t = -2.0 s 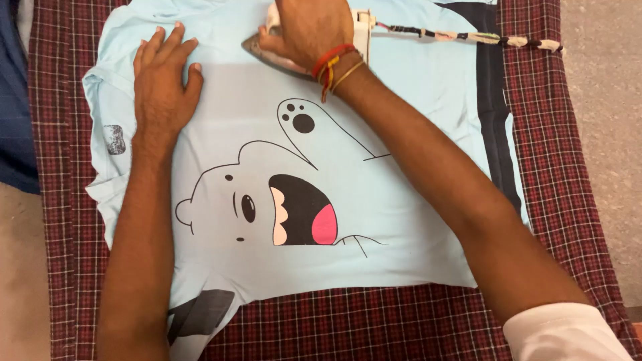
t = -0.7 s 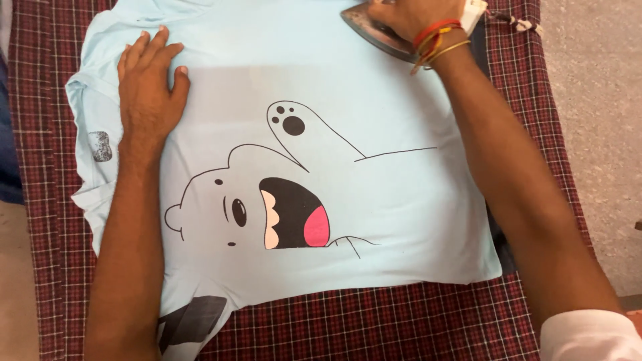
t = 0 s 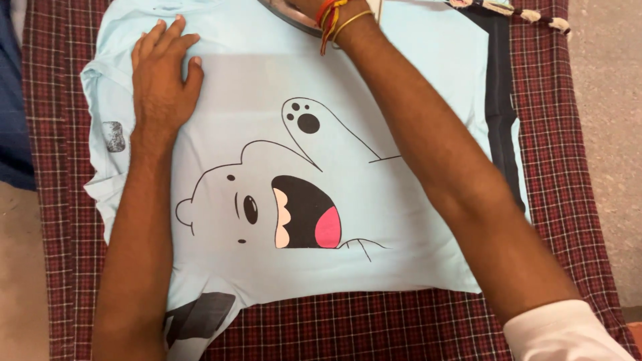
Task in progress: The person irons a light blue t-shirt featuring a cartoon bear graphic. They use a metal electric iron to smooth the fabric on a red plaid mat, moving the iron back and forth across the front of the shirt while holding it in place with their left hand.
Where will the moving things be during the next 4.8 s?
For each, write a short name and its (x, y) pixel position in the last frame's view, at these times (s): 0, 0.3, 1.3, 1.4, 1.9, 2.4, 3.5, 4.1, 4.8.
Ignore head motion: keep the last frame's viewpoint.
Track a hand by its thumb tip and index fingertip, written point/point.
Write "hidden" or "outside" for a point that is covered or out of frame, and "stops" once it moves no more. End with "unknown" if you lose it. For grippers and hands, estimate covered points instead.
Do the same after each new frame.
metal electric iron: (369, 20) (342, 16) (511, 101) (518, 107) (506, 182) (493, 137) (468, 231) (412, 110) (382, 72)

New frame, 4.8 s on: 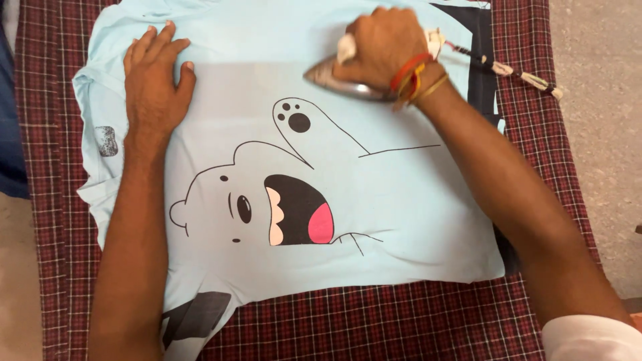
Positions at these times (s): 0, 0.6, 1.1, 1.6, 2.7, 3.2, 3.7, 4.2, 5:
metal electric iron: (369, 70) (329, 257) (347, 129) (368, 56) (308, 151) (400, 40) (394, 117) (381, 239) hidden
right hand: (341, 63)/(362, 48) (333, 319)/(326, 282) (335, 170)/(328, 139) (352, 78)/(349, 57) (294, 194)/(291, 164) (371, 39)/(385, 14) (374, 161)/(380, 131) (392, 285)/(388, 270) unknown

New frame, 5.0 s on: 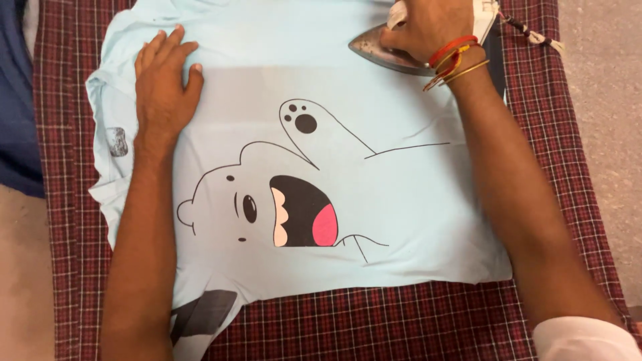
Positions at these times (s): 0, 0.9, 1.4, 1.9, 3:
metal electric iron: hidden (310, 187) (342, 89) (425, 43) (319, 151)
left hand: (197, 65)/(192, 42) (189, 62)/(184, 37) (186, 63)/(181, 38) (278, 124)/(287, 95) (189, 68)/(170, 28)

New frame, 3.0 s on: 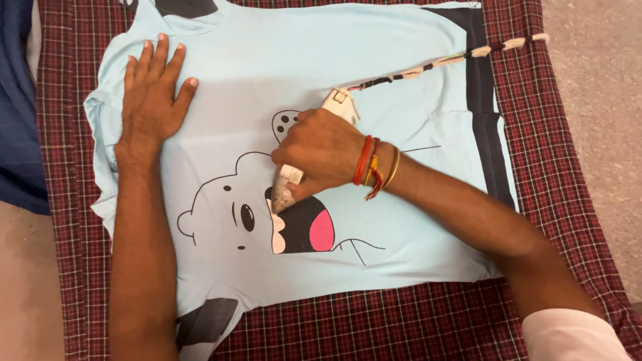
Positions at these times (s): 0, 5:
metal electric iron: (313, 148) (418, 4)
left hand: (195, 80)/(180, 46) (154, 84)/(120, 59)
right hand: (294, 185)/(300, 161) (451, 34)/(463, 20)

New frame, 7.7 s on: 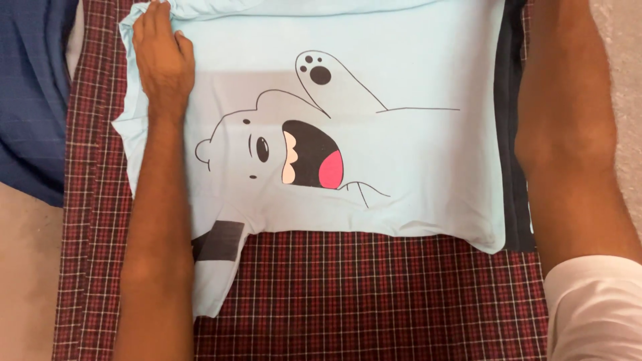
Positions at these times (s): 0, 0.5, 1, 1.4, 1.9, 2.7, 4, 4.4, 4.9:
metal electric iron: hidden hidden hidden (414, 139) (330, 102) (360, 219) (373, 175) (420, 153) (455, 86)
left hand: (176, 37)/(165, 1) (172, 43)/(160, 12) (213, 56)/(217, 45) (329, 193)/(327, 151) (215, 84)/(209, 65) stops

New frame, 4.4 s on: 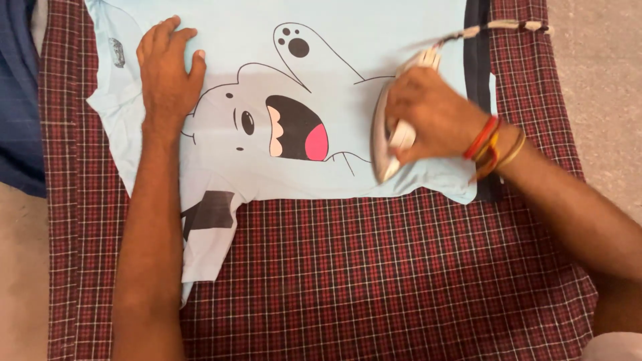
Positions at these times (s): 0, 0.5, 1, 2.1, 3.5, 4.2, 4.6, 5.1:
metal electric iron: (403, 120) (434, 56) (425, 145) (406, 45) (374, 71) (303, 163) (293, 190) (377, 76)
right hand: (391, 157)/(397, 128) (429, 80)/(444, 60) (413, 180)/(434, 166) (394, 24)/(407, 26) (349, 78)/(372, 52) (298, 200)/(294, 168) (279, 229)/(282, 195) (355, 74)/(374, 58)

